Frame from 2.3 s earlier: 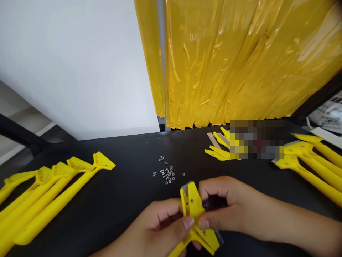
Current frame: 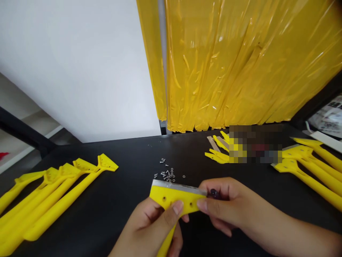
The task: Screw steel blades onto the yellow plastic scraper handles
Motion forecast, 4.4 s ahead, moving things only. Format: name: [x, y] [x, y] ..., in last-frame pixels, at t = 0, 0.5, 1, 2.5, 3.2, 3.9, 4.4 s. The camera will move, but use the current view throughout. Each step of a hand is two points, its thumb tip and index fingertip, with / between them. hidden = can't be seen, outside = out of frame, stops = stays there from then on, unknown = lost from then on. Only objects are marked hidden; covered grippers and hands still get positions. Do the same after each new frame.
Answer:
yellow scraper with steel blade: [173, 211] [157, 193] [162, 200] [164, 210] stops
screwdriver with dark red handle: [214, 193] [224, 183] [231, 176] [221, 209] [220, 211] [218, 215] hidden
left hand: [178, 193]/[182, 216] [166, 181]/[167, 201] [169, 184]/[172, 208] [172, 192]/[171, 243] [173, 192]/[171, 242] [172, 191]/[171, 228] [173, 193]/[169, 242]
right hand: [193, 204]/[200, 214] [201, 183]/[186, 176] [198, 188]/[197, 195] [196, 194]/[202, 205] [197, 195]/[193, 202] [197, 198]/[201, 217] [199, 200]/[209, 223]

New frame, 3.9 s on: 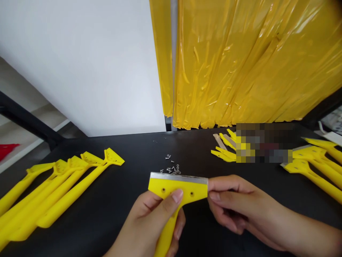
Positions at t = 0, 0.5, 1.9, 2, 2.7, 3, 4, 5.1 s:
yellow scraper with steel blade: [174, 204] [174, 207] [157, 189] [153, 188] [153, 190] [146, 189] [148, 188] [149, 187]
screwdriver with dark red handle: [230, 213] hidden hidden hidden [232, 164] [190, 166] [191, 172] [201, 153]
left hand: [182, 186]/[181, 223] [183, 189]/[179, 237] [168, 172]/[167, 193] [163, 169]/[163, 187] [162, 166]/[164, 182] [157, 160]/[158, 175] [159, 163]/[159, 176] [160, 165]/[160, 177]
right hand: [207, 195]/[211, 213] [210, 197]/[220, 219] [249, 128]/[241, 118] [244, 135]/[239, 121] [217, 159]/[226, 169] [176, 173]/[186, 177] [178, 175]/[185, 178] [189, 153]/[197, 159]

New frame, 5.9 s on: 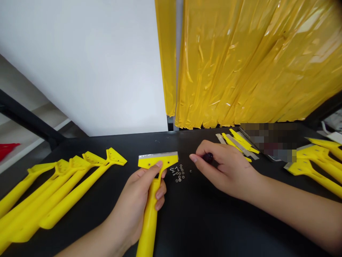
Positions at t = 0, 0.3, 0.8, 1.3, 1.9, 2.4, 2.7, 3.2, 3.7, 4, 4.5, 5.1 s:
yellow scraper with steel blade: [154, 187] [155, 187] [155, 187] [164, 198] [168, 203] [168, 202] [168, 202] [167, 200] stops
screwdriver with dark red handle: [206, 158] [206, 158] [208, 158] [224, 160] [224, 163] [223, 165] [222, 165] [219, 173] [201, 184] [211, 183] [211, 181] [202, 178]
small steel screw: [191, 171] [191, 171] [190, 173] [187, 179] [186, 182] [186, 182] [185, 181] [185, 180] stops
left hand: [166, 165]/[165, 177] [165, 165]/[164, 177] [165, 165]/[165, 178] [174, 174]/[174, 194] [182, 178]/[178, 199] [181, 178]/[178, 199] [180, 177]/[178, 198] [179, 178]/[178, 199] [178, 178]/[174, 198] [177, 177]/[173, 197] stops
right hand: [194, 159]/[202, 165] [194, 158]/[201, 164] [195, 158]/[202, 164] [212, 153]/[220, 162] [208, 162]/[220, 170] [206, 163]/[217, 170] [206, 165]/[217, 174] [202, 173]/[213, 182] [203, 185]/[201, 189] [208, 181]/[224, 196] [210, 186]/[222, 196] [212, 184]/[211, 184]

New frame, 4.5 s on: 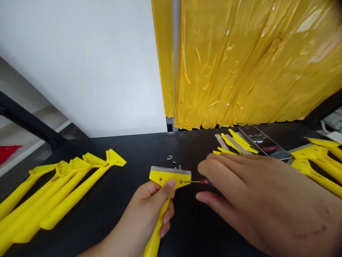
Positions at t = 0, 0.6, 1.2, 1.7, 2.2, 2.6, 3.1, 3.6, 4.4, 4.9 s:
yellow scraper with steel blade: [164, 201] [164, 200] [163, 200] [163, 200] [163, 200] [162, 200] [163, 200] [160, 199] [158, 189] [157, 191]
screwdriver with dark red handle: [207, 182] [198, 179] [202, 183] [195, 183] [197, 178] [203, 182] [200, 182] [200, 182] hidden hidden
small steel screw: [181, 181] [180, 180] [179, 180] [180, 180] [180, 179] [178, 179] [179, 180] [176, 178] [172, 162] [173, 162]
left hand: [174, 178]/[172, 198] [174, 176]/[172, 196] [174, 177]/[172, 197] [174, 177]/[171, 198] [175, 177]/[171, 196] [175, 177]/[171, 196] [175, 177]/[170, 196] [175, 179]/[165, 210] [162, 165]/[167, 169] [159, 165]/[167, 170]
right hand: [206, 187]/[218, 196] [208, 185]/[207, 185] [203, 188]/[214, 194] [208, 195]/[209, 198] [213, 187]/[215, 192] [214, 191]/[210, 194] [207, 188]/[213, 195] [205, 190]/[218, 204] [196, 179]/[187, 180] [190, 182]/[186, 184]

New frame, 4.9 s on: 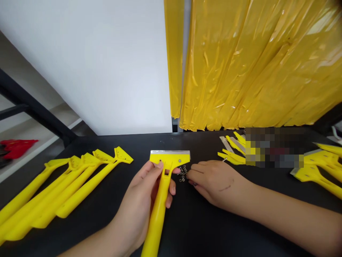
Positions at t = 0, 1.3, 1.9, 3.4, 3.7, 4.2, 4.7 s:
yellow scraper with steel blade: [164, 187] [186, 206] [162, 182] [162, 183] [162, 183] [173, 193] [179, 198]
small steel screw: [180, 161] [212, 197] [180, 157] [179, 158] [179, 158] [194, 175] [200, 183]
small steel screw: hidden hidden hidden [194, 167] [194, 167] [182, 171] [181, 173]
left hand: [167, 163]/[174, 168] [189, 185]/[188, 169] [166, 158]/[165, 164] [164, 159]/[164, 164] [164, 159]/[164, 165] [178, 170]/[179, 175] [182, 175]/[184, 180]
right hand: [195, 182]/[191, 184] [196, 171]/[187, 175] [203, 142]/[200, 153] [203, 157]/[207, 164] [203, 157]/[207, 165] [218, 147]/[217, 159] [210, 149]/[209, 161]

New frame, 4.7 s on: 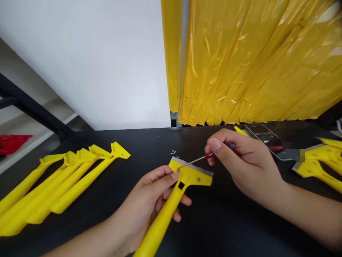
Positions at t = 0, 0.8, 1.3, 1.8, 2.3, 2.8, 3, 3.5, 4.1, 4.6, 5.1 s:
yellow scraper with steel blade: [176, 195] [174, 190] [169, 188] [165, 184] [164, 184] [162, 183] [161, 182] [161, 183] [161, 182] [162, 183] [157, 182]
screwdriver with dark red handle: [211, 154] [199, 168] [204, 171] [201, 167] [204, 173] [202, 167] [201, 169] [199, 172] [193, 164] [204, 167] [221, 193]
small steel screw: [178, 169] [177, 166] [173, 163] [168, 160] [167, 160] [165, 159] [164, 157] [164, 158] [163, 157] [164, 158] hidden
left hand: [180, 171]/[182, 176] [180, 169]/[181, 175] [175, 166]/[171, 172] [173, 163]/[168, 168] [172, 164]/[168, 167] [171, 163]/[166, 166] [170, 161]/[165, 165] [170, 161]/[165, 166] [169, 160]/[164, 165] [169, 164]/[167, 161] [160, 158]/[159, 158]
right hand: [209, 144]/[209, 156] [204, 174]/[204, 177] [207, 180]/[217, 189] [210, 176]/[209, 180] [201, 179]/[209, 185] [204, 175]/[199, 169] [201, 176]/[199, 173] [199, 175]/[202, 177] [203, 172]/[198, 173] [202, 171]/[202, 173] [208, 194]/[213, 202]

